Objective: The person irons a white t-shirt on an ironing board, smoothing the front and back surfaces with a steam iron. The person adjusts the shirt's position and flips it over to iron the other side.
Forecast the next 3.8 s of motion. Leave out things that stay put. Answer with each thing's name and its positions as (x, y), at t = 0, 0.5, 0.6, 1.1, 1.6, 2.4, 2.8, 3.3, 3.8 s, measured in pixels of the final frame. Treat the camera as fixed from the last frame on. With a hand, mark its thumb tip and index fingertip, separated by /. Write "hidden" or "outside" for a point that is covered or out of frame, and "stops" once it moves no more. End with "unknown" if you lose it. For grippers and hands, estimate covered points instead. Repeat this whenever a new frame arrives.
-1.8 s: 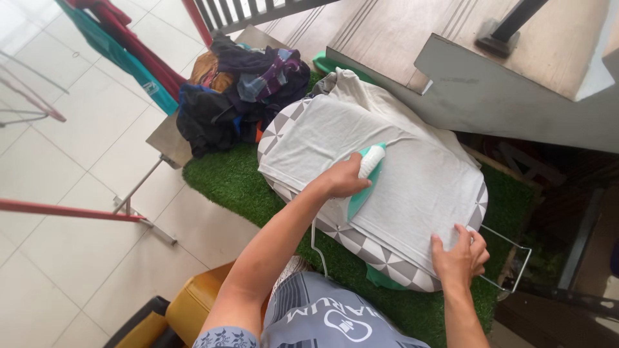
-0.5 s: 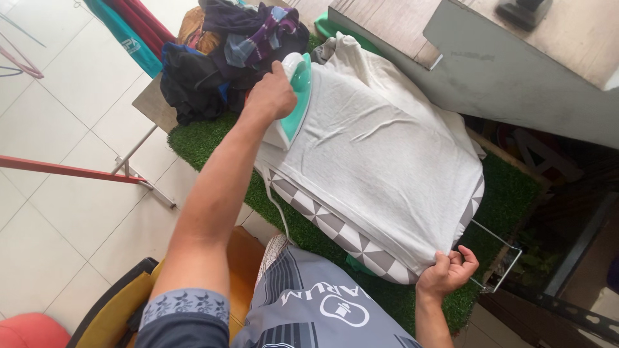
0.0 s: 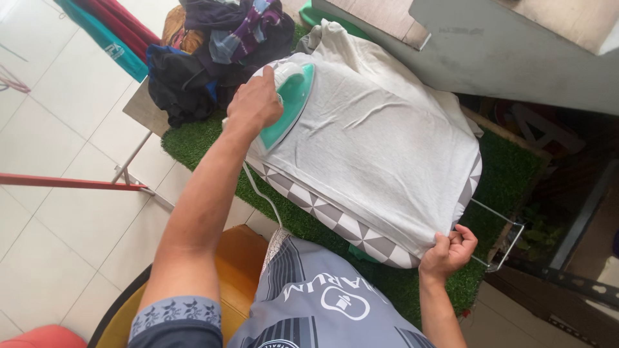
teal and white steam iron: (281, 102) (292, 117) (296, 103) (298, 121) (301, 116) (314, 131) (330, 108) (340, 114) (353, 112)
left hand: (271, 102)/(267, 79) (281, 102)/(285, 92) (283, 93)/(284, 86) (286, 103)/(292, 97) (287, 98)/(288, 93) (304, 110)/(305, 103) (316, 93)/(315, 85) (327, 89)/(331, 84) (340, 102)/(343, 96)

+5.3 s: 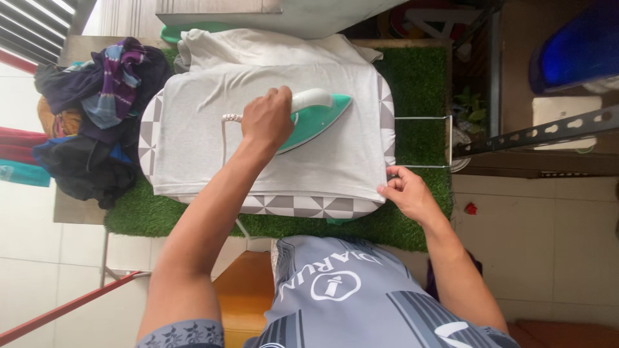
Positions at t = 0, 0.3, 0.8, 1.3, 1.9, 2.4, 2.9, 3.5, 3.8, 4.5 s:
teal and white steam iron: (304, 118) (309, 119) (318, 125) (324, 106) (332, 117) (318, 142) (302, 129) (323, 132) (320, 138) (262, 111)
white t-shirt: (275, 114) (274, 110) (269, 110) (268, 103) (280, 107) (280, 108) (274, 110) (275, 105) (272, 105) (267, 106)
left hand: (282, 112)/(282, 107) (287, 114)/(286, 109) (298, 117)/(303, 112) (304, 86)/(306, 84) (316, 104)/(322, 101) (303, 127)/(306, 120) (283, 127)/(285, 120) (301, 129)/(302, 123) (300, 135)/(300, 129) (237, 107)/(237, 102)
right hand: (377, 188)/(381, 173) (387, 156)/(393, 150) (368, 60)/(371, 71) (371, 56)/(370, 59) (377, 56)/(376, 58) (381, 51)/(381, 56) (391, 64)/(393, 61) (372, 178)/(379, 183) stops

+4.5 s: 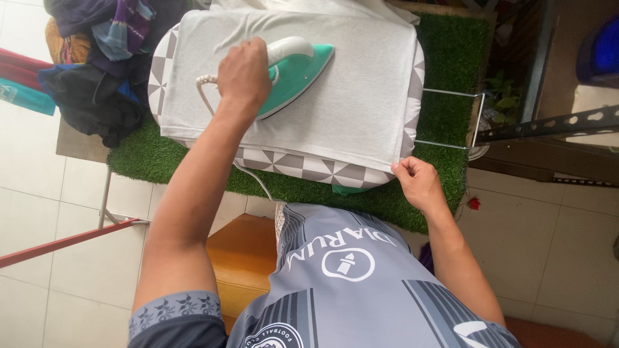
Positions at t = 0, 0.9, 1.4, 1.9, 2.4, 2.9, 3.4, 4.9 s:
teal and white steam iron: (284, 75) (225, 74) (248, 103) (264, 103) (272, 95) (299, 112) (325, 113) (322, 30)
left hand: (258, 67)/(259, 62) (196, 59)/(197, 49) (226, 82)/(225, 76) (246, 88)/(247, 84) (249, 78)/(249, 71) (284, 98)/(285, 92) (304, 99)/(305, 96) (305, 31)/(299, 0)
right hand: (393, 165)/(396, 173) (395, 165)/(397, 175) (396, 166)/(396, 175) (395, 165)/(396, 173) (393, 167)/(396, 175) (391, 169)/(395, 176) (395, 170)/(395, 176) (392, 165)/(417, 172)

